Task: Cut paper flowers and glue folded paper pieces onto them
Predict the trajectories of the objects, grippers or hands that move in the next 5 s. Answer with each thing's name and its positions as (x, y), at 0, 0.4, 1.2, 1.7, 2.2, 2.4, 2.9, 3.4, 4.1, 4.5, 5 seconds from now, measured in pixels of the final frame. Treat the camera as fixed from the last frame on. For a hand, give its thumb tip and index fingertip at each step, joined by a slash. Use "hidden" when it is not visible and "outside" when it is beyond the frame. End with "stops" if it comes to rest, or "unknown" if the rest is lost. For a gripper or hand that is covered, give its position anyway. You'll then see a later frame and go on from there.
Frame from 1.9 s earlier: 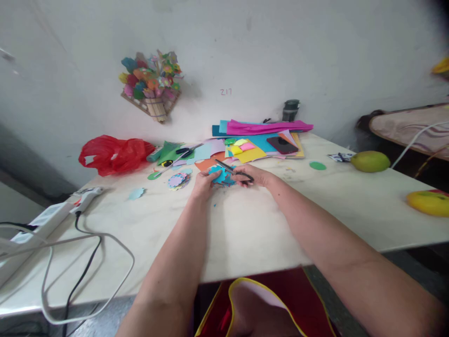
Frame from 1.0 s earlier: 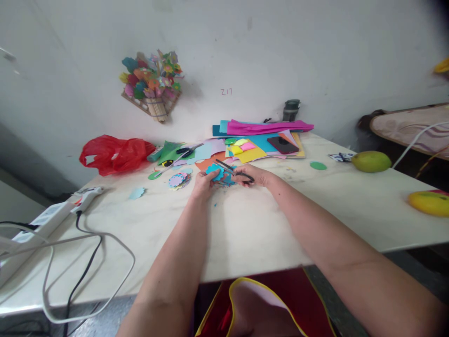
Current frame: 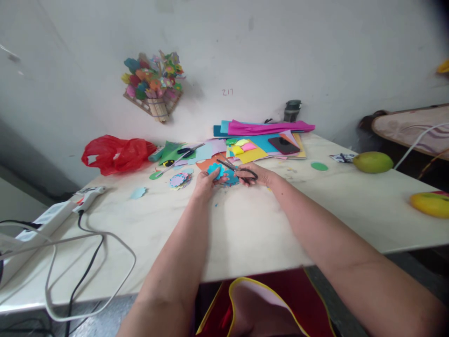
left hand: (222, 169)/(220, 171) (223, 169)/(223, 171) (229, 176)/(229, 175) (222, 170)/(219, 170) (216, 167)/(216, 168) (216, 167)/(215, 167) (217, 167)/(215, 167) (216, 167)/(214, 167) (220, 170)/(218, 170) stops
right hand: (233, 174)/(239, 178) (228, 180)/(233, 180) (230, 171)/(230, 164) (229, 174)/(230, 167) (224, 179)/(229, 181) (224, 177)/(229, 181) stops

